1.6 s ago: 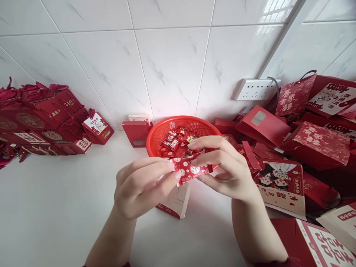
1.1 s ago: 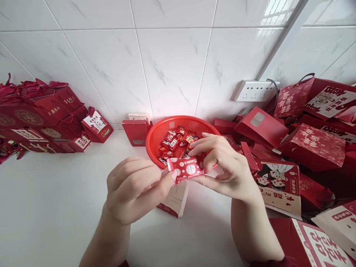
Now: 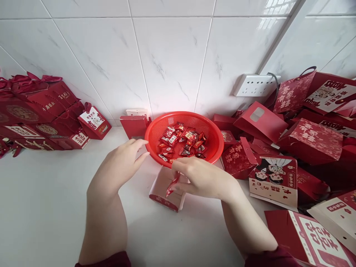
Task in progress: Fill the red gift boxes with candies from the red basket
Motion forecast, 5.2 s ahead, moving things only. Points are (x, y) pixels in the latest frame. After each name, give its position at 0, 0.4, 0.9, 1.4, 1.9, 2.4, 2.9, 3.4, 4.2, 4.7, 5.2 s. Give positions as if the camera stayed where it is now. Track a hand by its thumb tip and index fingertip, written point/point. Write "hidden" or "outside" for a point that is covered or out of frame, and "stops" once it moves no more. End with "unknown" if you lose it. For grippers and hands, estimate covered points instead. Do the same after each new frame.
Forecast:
red candy packet with white dots: (173, 184) (172, 193) stops
small orange-red candy: hidden hidden hidden (171, 156) (184, 162) (178, 150) (178, 149) (179, 159) hidden hidden hidden
left hand: (150, 151)/(154, 144) (164, 163)/(164, 159) (160, 166)/(170, 162) (161, 166)/(170, 164) (166, 168)/(171, 172) (179, 156)/(170, 161) (173, 146)/(170, 156) (172, 152)/(169, 165) (164, 149)/(161, 157) (166, 161)/(169, 165) (166, 161)/(171, 162)
right hand: (176, 183)/(181, 178) (179, 148)/(180, 150) (169, 157)/(170, 154) (178, 160)/(169, 162) (188, 164)/(180, 159) (180, 154)/(184, 151) (183, 155)/(180, 165) (187, 156)/(190, 172) (201, 132)/(202, 143) (188, 156)/(191, 156) (186, 155)/(192, 161)

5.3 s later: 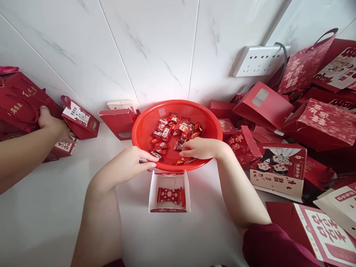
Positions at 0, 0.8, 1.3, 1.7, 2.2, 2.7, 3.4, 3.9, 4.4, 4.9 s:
red candy packet with checkered ends: hidden (172, 139) (175, 169) (171, 152) (168, 152) (170, 156) (168, 158) (169, 157) (168, 156) (168, 174)
left hand: (156, 164)/(161, 166) (167, 151)/(169, 150) (170, 178)/(165, 185) (168, 154)/(170, 148) (160, 152)/(164, 153) (153, 150)/(151, 165) (150, 152)/(149, 166) (153, 154)/(152, 166) (152, 154)/(151, 165) (158, 178)/(152, 185)
right hand: (180, 154)/(188, 160) (181, 133)/(184, 134) (176, 160)/(181, 165) (168, 165)/(169, 137) (172, 164)/(165, 147) (173, 168)/(167, 155) (173, 167)/(169, 155) (175, 166)/(171, 159) (174, 164)/(165, 152) (172, 187)/(164, 172)

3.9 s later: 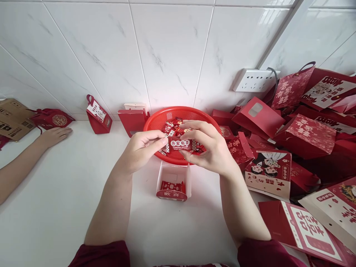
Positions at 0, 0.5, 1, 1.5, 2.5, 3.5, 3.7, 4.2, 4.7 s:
small red gift box with white interior: (174, 182) (174, 182) (175, 185) (176, 185) (177, 185) (185, 203) (185, 201) (185, 192) (184, 188)
red candy packet with checkered ends: (179, 144) (178, 143) (177, 157) (184, 161) (181, 204) stops
left hand: (168, 139)/(166, 149) (167, 139)/(165, 149) (167, 162)/(162, 168) unknown
right hand: (184, 150)/(182, 142) (182, 150)/(177, 139) (181, 165)/(175, 153) (188, 171)/(181, 153) (186, 166)/(178, 158) (197, 218)/(194, 202) (199, 219)/(194, 209) (205, 211)/(200, 216) (202, 201)/(199, 196)

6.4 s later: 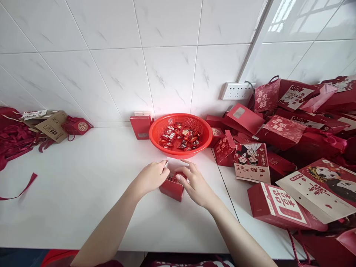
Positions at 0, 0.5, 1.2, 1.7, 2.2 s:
small red gift box with white interior: (173, 183) (175, 186) (177, 182) (130, 159) (122, 130)
left hand: (165, 169)/(168, 172) (156, 173)/(168, 167) (182, 195)/(179, 171) (132, 163)/(128, 153) (130, 130)/(126, 125)
right hand: (179, 176)/(175, 175) (196, 176)/(190, 172) (182, 185)/(180, 171) (180, 191)/(177, 182) (180, 185)/(177, 179)

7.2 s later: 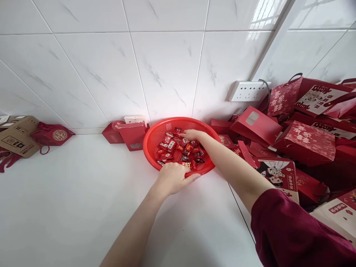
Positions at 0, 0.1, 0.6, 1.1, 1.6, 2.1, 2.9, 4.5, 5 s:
red floral gift box with gold characters: (245, 154) (245, 154) (245, 154) (245, 154) (241, 168) (259, 240) (216, 238) (145, 246) (143, 244)
left hand: (200, 174)/(183, 181) (199, 174)/(183, 181) (200, 174)/(184, 182) (200, 175)/(185, 181) (201, 174)/(187, 181) (255, 244)/(274, 221) outside (191, 253)/(190, 258) (199, 258)/(190, 255)
right hand: (181, 138)/(183, 136) (180, 137)/(182, 137) (175, 143)/(174, 136) (180, 140)/(182, 135) (246, 157)/(247, 146) (269, 194)/(260, 193) (238, 217)/(231, 222) unknown

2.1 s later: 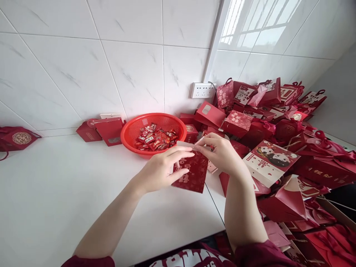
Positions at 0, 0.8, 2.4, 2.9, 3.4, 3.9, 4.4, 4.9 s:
red floral gift box with gold characters: (190, 170) (163, 167) (123, 206) (121, 205) (135, 196) (141, 184) (146, 181) (153, 176)
small red wrapped candy: hidden (165, 168) hidden hidden (144, 168) hidden hidden hidden
left hand: (186, 170)/(195, 156) (154, 204)/(171, 181) (157, 199)/(158, 203) (163, 200)/(157, 200) (139, 163)/(137, 175) (140, 161)/(145, 153) (140, 161)/(140, 172) (142, 158)/(122, 168)
right hand: (197, 146)/(195, 149) (172, 152)/(171, 158) unknown

